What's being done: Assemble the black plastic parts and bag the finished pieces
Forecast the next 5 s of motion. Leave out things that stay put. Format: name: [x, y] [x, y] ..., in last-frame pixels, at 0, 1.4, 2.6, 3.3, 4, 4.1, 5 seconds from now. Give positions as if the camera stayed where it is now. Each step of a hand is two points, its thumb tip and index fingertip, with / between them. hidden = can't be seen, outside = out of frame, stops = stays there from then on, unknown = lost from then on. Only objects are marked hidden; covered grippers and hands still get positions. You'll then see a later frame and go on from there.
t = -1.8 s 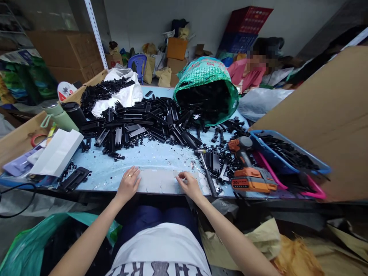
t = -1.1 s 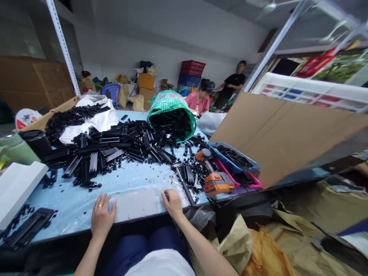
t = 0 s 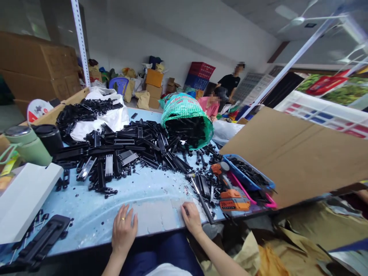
short black plastic link: hidden hidden [72, 195] [156, 211] [153, 213] [154, 212] [166, 207]
black slotted plastic plate: hidden hidden hidden [153, 146] [170, 192] [172, 203] [172, 204]
left hand: [134, 215]/[134, 210] [81, 156]/[66, 156] [80, 185]/[75, 186] [157, 211]/[154, 204] [156, 214]/[151, 202] [157, 214]/[152, 201] [167, 213]/[165, 200]
right hand: [183, 207]/[182, 209] [180, 214]/[180, 211] [180, 214]/[180, 214] [153, 149]/[153, 144] [169, 200]/[166, 187] [173, 209]/[168, 197] [174, 211]/[166, 196]

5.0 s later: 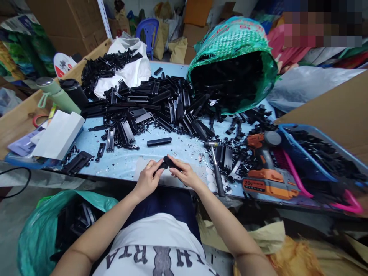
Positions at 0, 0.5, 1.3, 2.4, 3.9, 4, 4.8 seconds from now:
short black plastic link: [163, 164] [164, 160] [162, 153] [157, 170] [161, 169] stops
black slotted plastic plate: [171, 163] [174, 163] [166, 155] [160, 168] [151, 169] stops
long black plastic lever: hidden hidden hidden [218, 123] [183, 170] [183, 168] [178, 169]
left hand: [162, 169]/[164, 158] [162, 165]/[167, 154] [159, 158]/[161, 145] [158, 168]/[165, 163] [167, 180]/[165, 165] [167, 179]/[164, 166] [169, 178]/[167, 166]
right hand: [170, 169]/[166, 155] [173, 171]/[168, 155] [163, 162]/[165, 144] [219, 121]/[219, 128] [178, 178]/[184, 174] [177, 177]/[184, 173] [177, 174]/[184, 170]

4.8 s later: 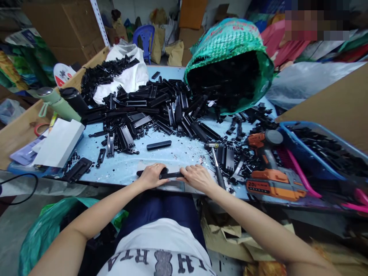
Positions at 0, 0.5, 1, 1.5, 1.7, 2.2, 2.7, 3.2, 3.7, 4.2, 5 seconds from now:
short black plastic link: [163, 172] [155, 179] [155, 179] [155, 179] [155, 179] [157, 181] [159, 182] hidden hidden hidden hidden
black slotted plastic plate: [152, 172] [160, 169] [160, 169] [160, 169] [160, 170] [163, 169] [166, 169] [164, 171] [164, 172] [170, 223] hidden
long black plastic lever: [174, 175] [175, 172] [175, 172] [175, 172] [175, 172] [175, 172] [175, 172] [174, 172] [176, 174] [175, 220] hidden
left hand: [170, 182]/[167, 170] [147, 134]/[148, 137] [144, 153]/[144, 150] [146, 168]/[145, 170] [147, 169]/[147, 170] [158, 173]/[157, 162] [160, 176]/[162, 169] [175, 183]/[173, 169] [172, 182]/[171, 170] [162, 203]/[160, 202] [167, 165]/[165, 151]
right hand: [178, 179]/[185, 174] [185, 164]/[188, 161] [174, 132]/[173, 133] [177, 155]/[176, 152] [176, 164]/[175, 162] [177, 168]/[173, 166] [180, 169]/[173, 166] [178, 179]/[174, 168] [180, 180]/[176, 170] [197, 226]/[191, 210] [165, 132]/[163, 130]

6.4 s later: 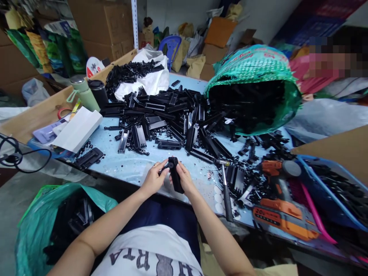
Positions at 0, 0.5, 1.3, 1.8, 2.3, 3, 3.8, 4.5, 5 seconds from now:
short black plastic link: [164, 168] [172, 164] [176, 157] [173, 171] [178, 163] [178, 165] [169, 184] [144, 172] [172, 191]
black slotted plastic plate: [176, 176] [177, 166] [180, 162] [184, 166] [180, 166] [187, 171] [183, 187] [196, 177] [204, 174]
left hand: [168, 168]/[170, 160] [170, 170]/[172, 159] [173, 161]/[176, 150] [174, 166]/[178, 164] [174, 168]/[179, 155] [177, 169]/[177, 171] [166, 186]/[159, 193] [140, 174]/[135, 179] [171, 196]/[168, 195]
right hand: [176, 165]/[172, 157] [177, 171]/[178, 155] [178, 169]/[182, 152] [184, 172]/[185, 154] [179, 174]/[186, 156] [187, 169]/[187, 155] [179, 197]/[178, 174] [181, 178]/[187, 161] [181, 193]/[179, 183]

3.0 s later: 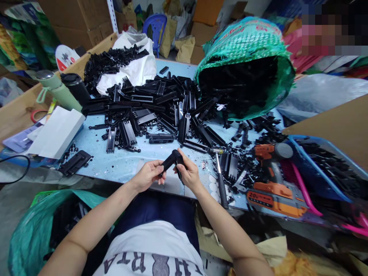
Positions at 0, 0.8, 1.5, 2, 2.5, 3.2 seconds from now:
short black plastic link: [167, 163] [159, 184] [133, 174] [164, 190] [310, 165] hidden
black slotted plastic plate: [180, 165] [176, 182] [189, 169] [197, 166] [197, 166] [191, 169]
left hand: [166, 167]/[168, 167] [155, 186]/[150, 193] [127, 177]/[124, 181] [162, 196]/[161, 193] [170, 188]/[171, 173] [130, 169]/[127, 162]
right hand: [178, 165]/[177, 150] [171, 196]/[168, 171] [173, 174]/[178, 155] [173, 191]/[171, 180] [326, 168]/[314, 166] [207, 170]/[200, 160]

